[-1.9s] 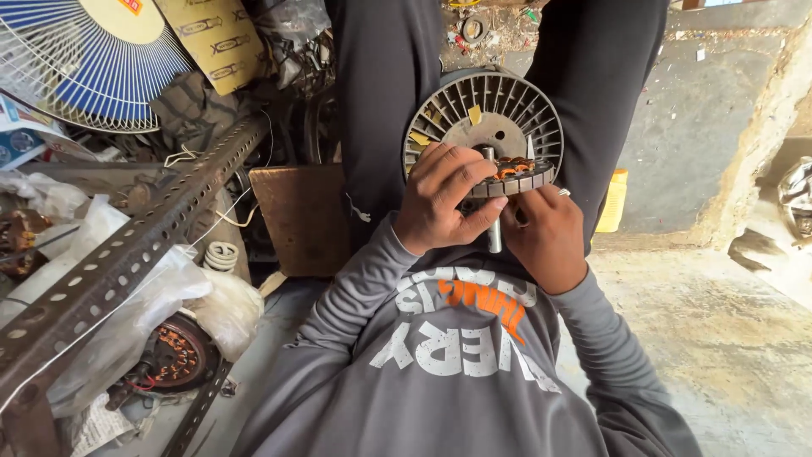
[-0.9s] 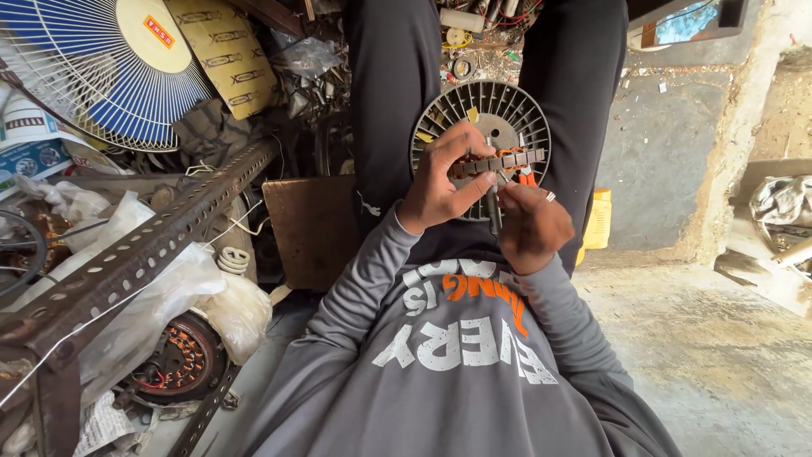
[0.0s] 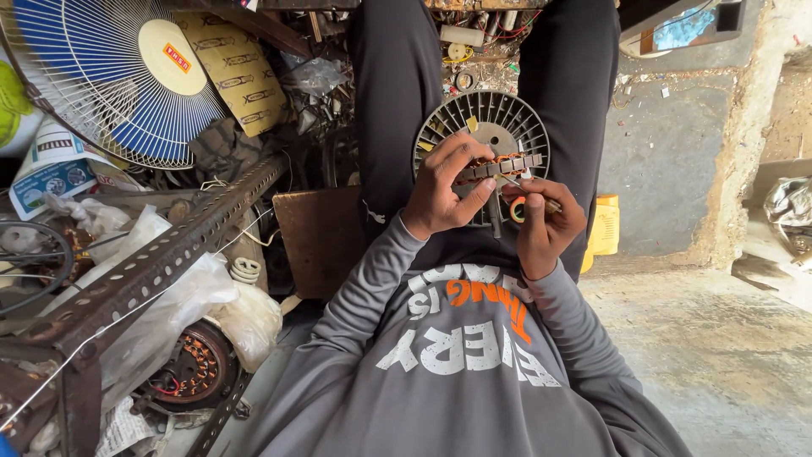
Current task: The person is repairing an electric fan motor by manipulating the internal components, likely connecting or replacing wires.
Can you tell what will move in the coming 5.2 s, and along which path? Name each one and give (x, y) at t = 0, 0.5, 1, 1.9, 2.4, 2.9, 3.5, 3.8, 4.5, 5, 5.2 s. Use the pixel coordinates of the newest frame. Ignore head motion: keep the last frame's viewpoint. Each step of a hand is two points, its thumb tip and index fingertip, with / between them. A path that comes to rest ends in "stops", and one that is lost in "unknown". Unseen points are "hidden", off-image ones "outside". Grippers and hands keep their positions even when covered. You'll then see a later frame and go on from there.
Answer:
copper-wound motor stator with shaft: (495, 168) (495, 169) (495, 168) (498, 168) (493, 166) (493, 162) (490, 160) (492, 159) (492, 161) (496, 152) (491, 143)
small yellow-handled screwdriver: (533, 194) (535, 194) (534, 193) (533, 212) (548, 195) hidden hidden hidden (558, 131) (568, 148) (561, 129)
right hand: (533, 191)/(525, 184) (534, 191)/(528, 184) (530, 186)/(524, 186) (513, 189)/(512, 187) (507, 194)/(508, 192) (495, 199)/(490, 182) (495, 199)/(486, 186) (501, 203)/(491, 180) (519, 167)/(537, 147) (527, 177)/(550, 165) (521, 164)/(555, 152)

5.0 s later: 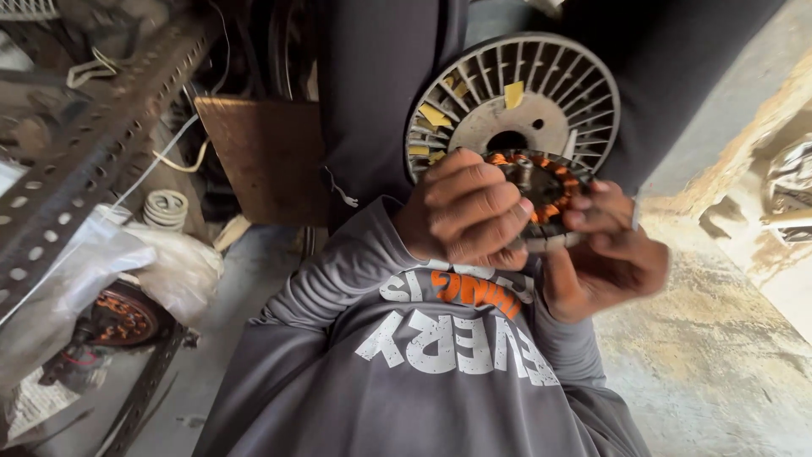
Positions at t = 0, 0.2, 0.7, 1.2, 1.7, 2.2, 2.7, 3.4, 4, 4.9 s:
small yellow-handled screwdriver: (636, 223) (642, 205) (639, 216) (589, 253) (641, 291) (606, 290) (643, 262) (698, 233) (567, 268) (625, 220)
left hand: (529, 239)/(524, 201) (540, 237)/(530, 195) (530, 230)/(537, 191) (517, 238)/(532, 205) (533, 240)/(527, 209) (530, 262)/(525, 218) (531, 252)/(529, 209) (533, 234)/(526, 197) (511, 232)/(500, 194) (485, 205)/(497, 162)
right hand: (564, 236)/(603, 238) (565, 227)/(617, 229) (566, 225)/(621, 221) (525, 229)/(530, 244) (641, 311)/(621, 270) (612, 312)/(589, 273) (634, 270)/(632, 248) (698, 249)/(706, 226) (545, 273)/(552, 257) (604, 255)/(609, 252)

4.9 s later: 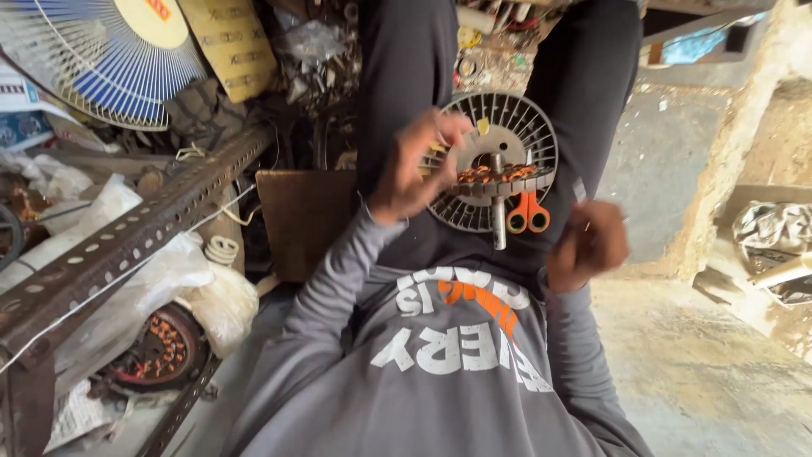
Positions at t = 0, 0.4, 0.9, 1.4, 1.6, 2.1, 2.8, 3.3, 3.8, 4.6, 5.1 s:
small yellow-handled screwdriver: (582, 197) (544, 155) (554, 163) stops
orange-handled scissors: (528, 203) (528, 203) (539, 183) (535, 185) (537, 196) (582, 262) (500, 290) (503, 290) (523, 292) (524, 288) (529, 275)
small yellow insulation paper piece: hidden hidden hidden hidden hidden (435, 195) (489, 258) (490, 261) (489, 265) (502, 273) (496, 268)
left hand: (470, 169)/(473, 136) (484, 119)/(485, 113) unknown
right hand: (571, 217)/(570, 203) (554, 172)/(554, 153) (534, 203)/(550, 177) (516, 208)/(545, 171) (524, 215)/(547, 181) (569, 275)/(583, 234) (493, 312)/(493, 264) (493, 316)/(494, 263) (511, 314)/(514, 262) (525, 312)/(516, 262) (538, 296)/(530, 260)

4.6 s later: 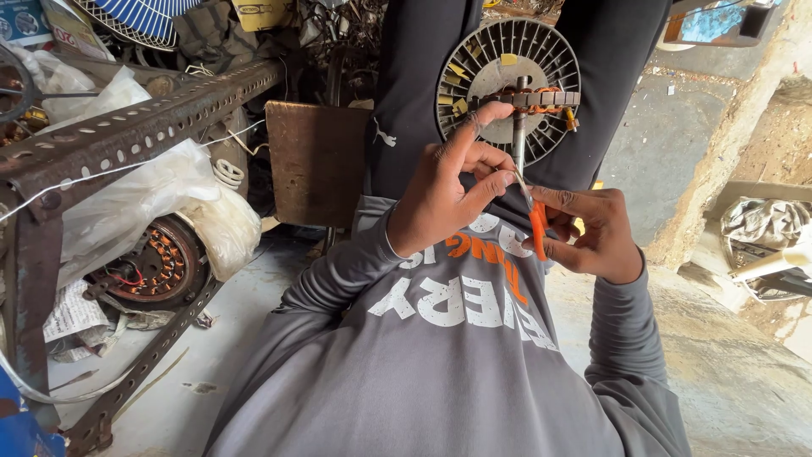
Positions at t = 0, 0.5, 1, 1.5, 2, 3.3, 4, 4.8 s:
orange-handled scissors: (534, 216) (540, 205) (542, 167) (534, 157) stops
small yellow insulation paper piece: (518, 179) (512, 174) (507, 162) (518, 189) (523, 192) (527, 205) stops
left hand: (509, 174)/(503, 102) (507, 173)/(504, 101) (496, 166)/(502, 151) (516, 188)/(519, 145) (512, 189)/(514, 165) (526, 204)/(516, 188) (525, 211)/(517, 193) (507, 192)/(498, 182)
right hand: (532, 241)/(528, 187) (546, 226)/(542, 188) (540, 188)/(542, 162) (524, 200)/(529, 184) (528, 195)/(531, 185) (539, 208)/(534, 198) (531, 207)/(531, 202) (524, 195)/(513, 184)

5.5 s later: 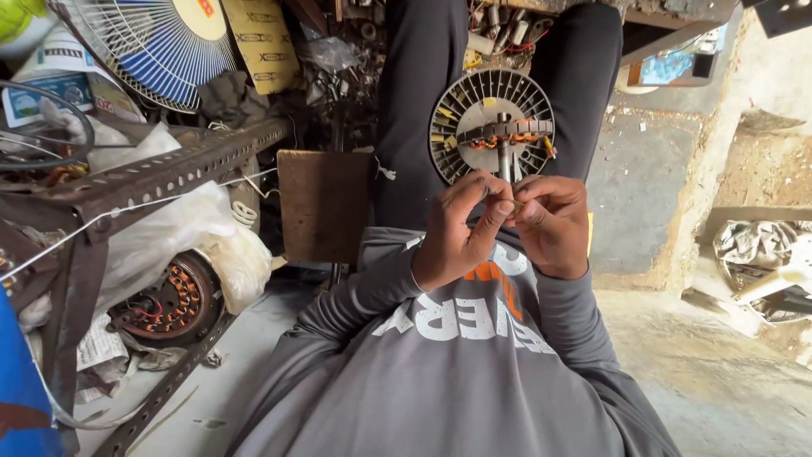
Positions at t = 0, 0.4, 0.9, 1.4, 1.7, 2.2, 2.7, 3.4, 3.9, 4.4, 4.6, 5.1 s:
copper-wound motor stator with shaft: (504, 132) (504, 132) (504, 132) (504, 132) (504, 132) (521, 114) (519, 112) (522, 112) (521, 112) (518, 114) (516, 117) (509, 136)
small yellow insulation paper piece: (513, 206) (513, 202) (522, 209) (517, 199) (525, 173) (537, 135) (526, 124) hidden hidden hidden hidden hidden
left hand: (511, 201)/(505, 199) (508, 201)/(506, 194) (521, 208)/(516, 200) (514, 201)/(515, 186) (510, 190)/(512, 177) (511, 125)/(507, 94) (512, 119)/(515, 101) (514, 120)/(516, 106) (516, 118)/(516, 102) (510, 122)/(510, 106) (509, 125)/(505, 111) (510, 149)/(506, 125)
right hand: (529, 204)/(524, 194) (525, 202)/(523, 194) (525, 211)/(529, 205) (515, 207)/(526, 198) (515, 198)/(529, 184) (540, 139)/(545, 133) (531, 122)/(533, 122) (528, 115)/(531, 114) (530, 123)/(525, 112) (523, 124)/(523, 116) (524, 121)/(523, 115) (524, 148)/(539, 144)

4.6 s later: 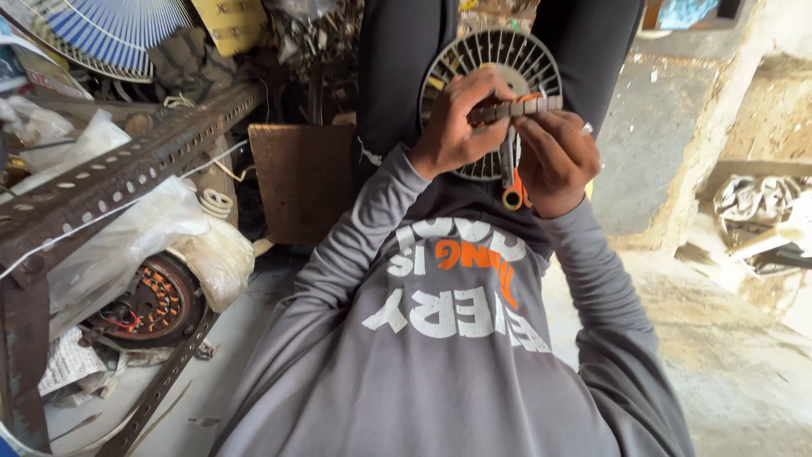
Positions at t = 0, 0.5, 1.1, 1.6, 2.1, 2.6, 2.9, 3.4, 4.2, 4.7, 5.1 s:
copper-wound motor stator with shaft: (515, 109) (506, 135) (509, 130) (506, 125) (504, 129) (503, 124) (505, 121) (509, 119) (497, 123) (481, 134) (487, 132)
left hand: (506, 121)/(503, 105) (508, 158)/(503, 127) (508, 147)/(499, 117) (504, 144)/(493, 110) (501, 141)/(498, 116) (508, 138)/(501, 117) (510, 135)/(509, 119) (498, 132)/(511, 97) (468, 3)/(468, 7) outside outside
right hand: (524, 120)/(523, 115) (523, 149)/(540, 146) (517, 144)/(531, 144) (509, 137)/(526, 142) (515, 145)/(529, 155) (511, 136)/(528, 146) (512, 135)/(529, 146) (505, 126)/(515, 127) (512, 136)/(525, 130) (507, 145)/(522, 139) (525, 178)/(539, 173)

